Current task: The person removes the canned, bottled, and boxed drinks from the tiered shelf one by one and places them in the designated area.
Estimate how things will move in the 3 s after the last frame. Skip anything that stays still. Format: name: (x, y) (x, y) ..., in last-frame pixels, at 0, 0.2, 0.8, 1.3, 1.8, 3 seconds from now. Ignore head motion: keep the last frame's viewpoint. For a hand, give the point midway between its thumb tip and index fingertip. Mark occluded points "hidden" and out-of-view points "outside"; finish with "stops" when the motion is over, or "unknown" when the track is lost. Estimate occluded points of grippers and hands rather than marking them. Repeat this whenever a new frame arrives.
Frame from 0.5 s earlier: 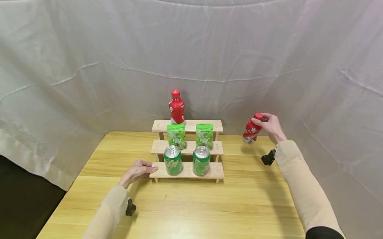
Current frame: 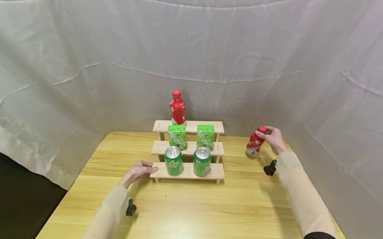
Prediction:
right hand: (259, 129) (258, 132) (258, 135) (257, 133) (254, 118) (201, 96)

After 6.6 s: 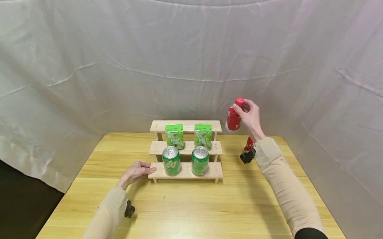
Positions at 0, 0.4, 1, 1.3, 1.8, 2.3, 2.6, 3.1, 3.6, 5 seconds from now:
red drink bottle: (235, 116) (236, 130) (233, 140) stops
green drink carton: (203, 136) (203, 136) (203, 136) (203, 136) (203, 136) (203, 136) (203, 136) (203, 136) (203, 136) (214, 136)
right hand: (237, 103) (238, 119) (236, 130) (236, 131) (235, 132) (232, 125) (224, 124) (210, 126) (206, 127) (218, 127)

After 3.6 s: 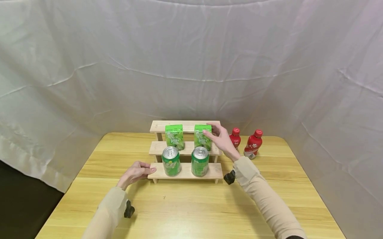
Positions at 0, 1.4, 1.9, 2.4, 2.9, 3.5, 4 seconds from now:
green drink carton: (203, 136) (214, 136) (229, 140) (247, 148) (256, 155) (256, 158) (257, 159)
right hand: (206, 127) (218, 127) (235, 131) (253, 140) (262, 147) (262, 150) (263, 150)

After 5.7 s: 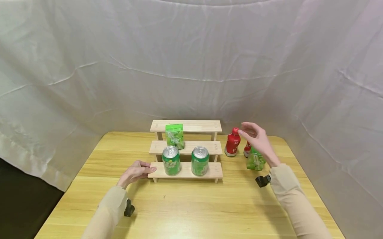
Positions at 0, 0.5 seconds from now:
right hand: (241, 128) (216, 121)

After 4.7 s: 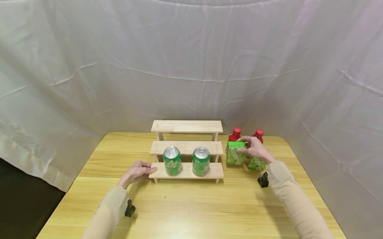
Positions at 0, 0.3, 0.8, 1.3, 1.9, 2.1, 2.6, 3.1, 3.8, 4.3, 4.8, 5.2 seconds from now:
green soda can: (200, 161) (200, 161) (200, 161) (200, 161) (200, 161) (200, 161) (200, 161) (201, 161) (201, 162) (201, 162) (211, 162) (227, 160)
right hand: (237, 147) (236, 149) (236, 150) (239, 146) (236, 145) (233, 147) (215, 152) (203, 155) (201, 156) (202, 156) (213, 156) (230, 154)

